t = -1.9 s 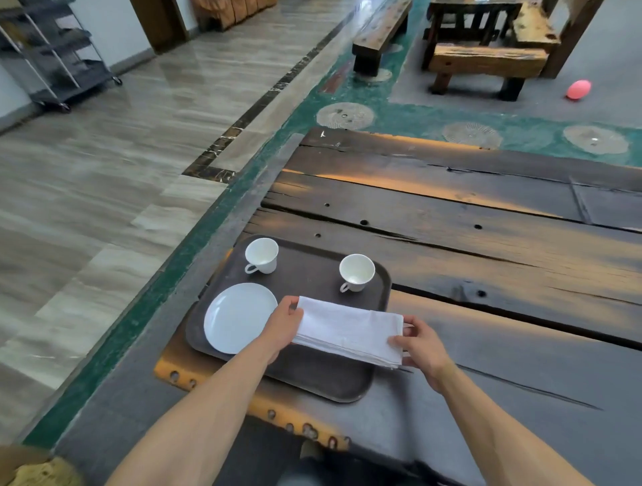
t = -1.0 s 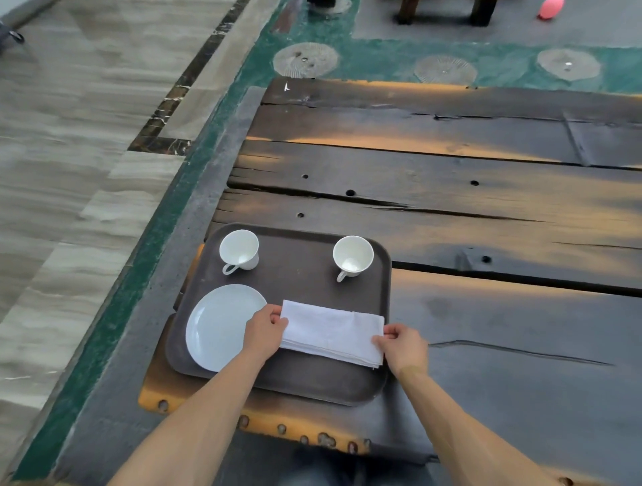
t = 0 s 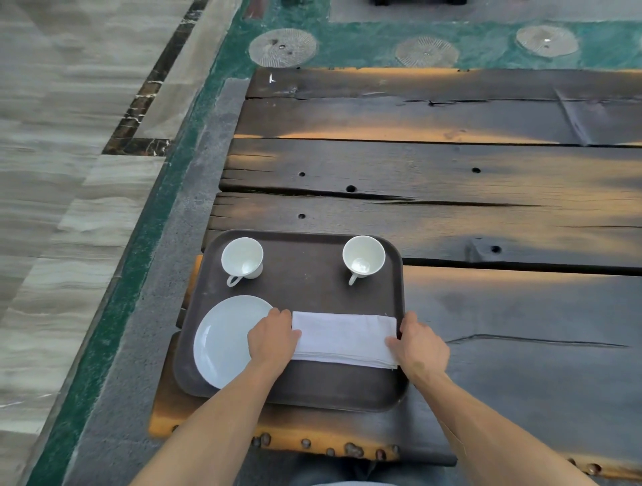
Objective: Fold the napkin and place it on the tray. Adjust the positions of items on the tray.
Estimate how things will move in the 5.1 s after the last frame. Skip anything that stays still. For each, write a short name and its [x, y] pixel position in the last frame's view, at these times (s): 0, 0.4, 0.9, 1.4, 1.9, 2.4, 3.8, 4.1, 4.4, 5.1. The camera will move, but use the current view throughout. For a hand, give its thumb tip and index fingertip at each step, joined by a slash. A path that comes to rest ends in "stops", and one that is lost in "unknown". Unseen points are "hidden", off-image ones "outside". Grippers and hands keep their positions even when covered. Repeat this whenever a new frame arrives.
left hand: [292, 325]/[285, 326] [291, 335]/[285, 337] [287, 391]/[274, 378] [271, 395]/[256, 385] [246, 353]/[240, 342] [219, 330]/[219, 320] [232, 274]/[247, 235] [232, 277]/[242, 238] [236, 278]/[237, 241] [230, 278]/[240, 236]
right hand: [396, 337]/[407, 332] [369, 324]/[375, 323] [338, 353]/[340, 348] [323, 360]/[321, 354] [302, 332]/[303, 324] [272, 326]/[278, 320] [243, 281]/[257, 242] [246, 279]/[257, 240] [245, 275]/[253, 238] [245, 276]/[252, 236]

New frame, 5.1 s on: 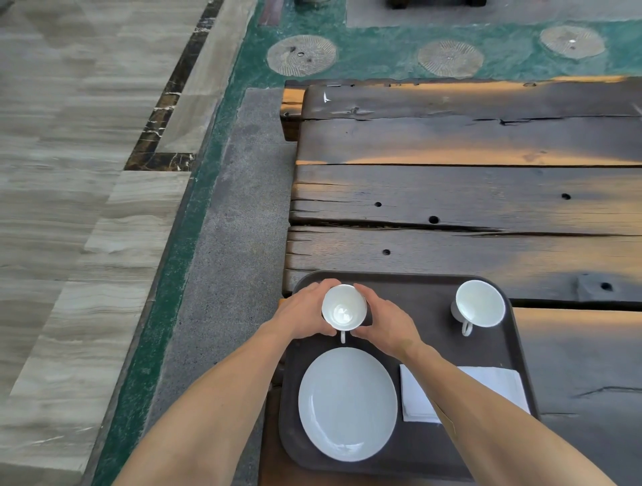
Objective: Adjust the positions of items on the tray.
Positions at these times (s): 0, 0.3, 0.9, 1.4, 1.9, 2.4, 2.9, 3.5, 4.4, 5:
left hand: [336, 334]/[340, 285] [335, 334]/[339, 287] [339, 334]/[342, 287] [340, 332]/[342, 287] [332, 333]/[322, 302] [346, 375]/[338, 355] [415, 372]/[404, 355] [457, 363]/[443, 348] [455, 316]/[464, 274] [469, 325]/[465, 282]
right hand: [351, 330]/[354, 285] [348, 330]/[354, 285] [354, 330]/[358, 286] [357, 329]/[362, 290] [364, 329]/[375, 314] [386, 361]/[391, 347] [471, 375]/[469, 363] [536, 367]/[532, 362] [491, 331]/[500, 282] [484, 327]/[487, 282]

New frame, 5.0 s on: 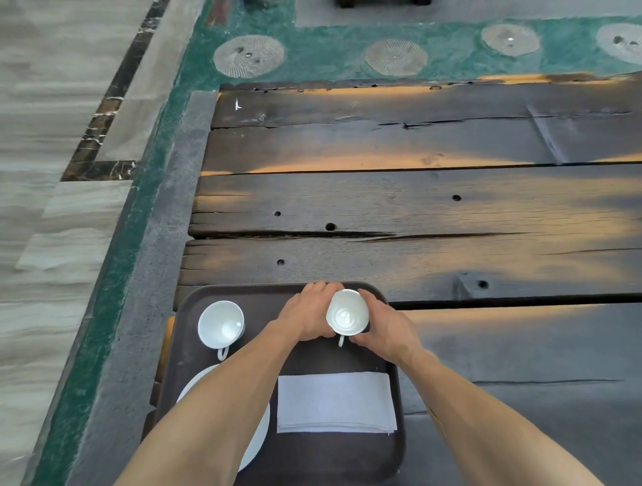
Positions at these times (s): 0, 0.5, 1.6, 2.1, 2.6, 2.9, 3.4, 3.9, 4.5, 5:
left hand: [338, 334]/[340, 290] [333, 342]/[327, 300] [328, 340]/[322, 304] [313, 365]/[305, 347] [268, 411]/[264, 393] [228, 425]/[227, 405] [172, 437]/[180, 405] [175, 456]/[179, 392] [176, 444]/[180, 380] [175, 441]/[179, 378]
right hand: [351, 334]/[359, 289] [344, 337]/[346, 300] [349, 332]/[358, 312] [354, 360]/[359, 352] [320, 393]/[320, 376] [290, 407]/[291, 382] [257, 428]/[264, 394] [256, 450]/[269, 389] [249, 450]/[267, 387] [250, 444]/[267, 383]

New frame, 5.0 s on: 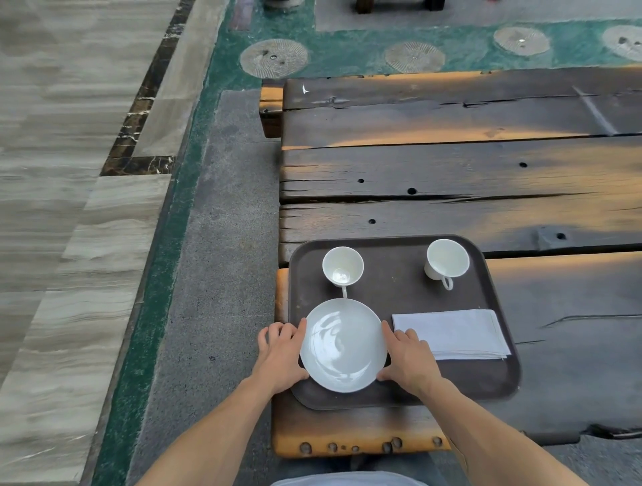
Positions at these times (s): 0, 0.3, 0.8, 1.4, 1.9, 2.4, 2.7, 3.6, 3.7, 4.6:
left hand: [310, 369]/[304, 316] [311, 369]/[305, 316] [299, 348]/[306, 319] [372, 343]/[371, 325] [410, 359]/[407, 342] [406, 351]/[405, 344] [396, 370]/[403, 365] [409, 339]/[402, 330] [401, 331]/[396, 319] [391, 317]/[395, 320]
right hand: [379, 370]/[384, 319] [378, 368]/[384, 319] [384, 361]/[385, 336] [452, 343]/[443, 323] [512, 358]/[497, 346] [518, 366]/[508, 362] [526, 375]/[515, 367] [497, 344]/[493, 336] [498, 334]/[488, 325] [496, 320]/[482, 314]

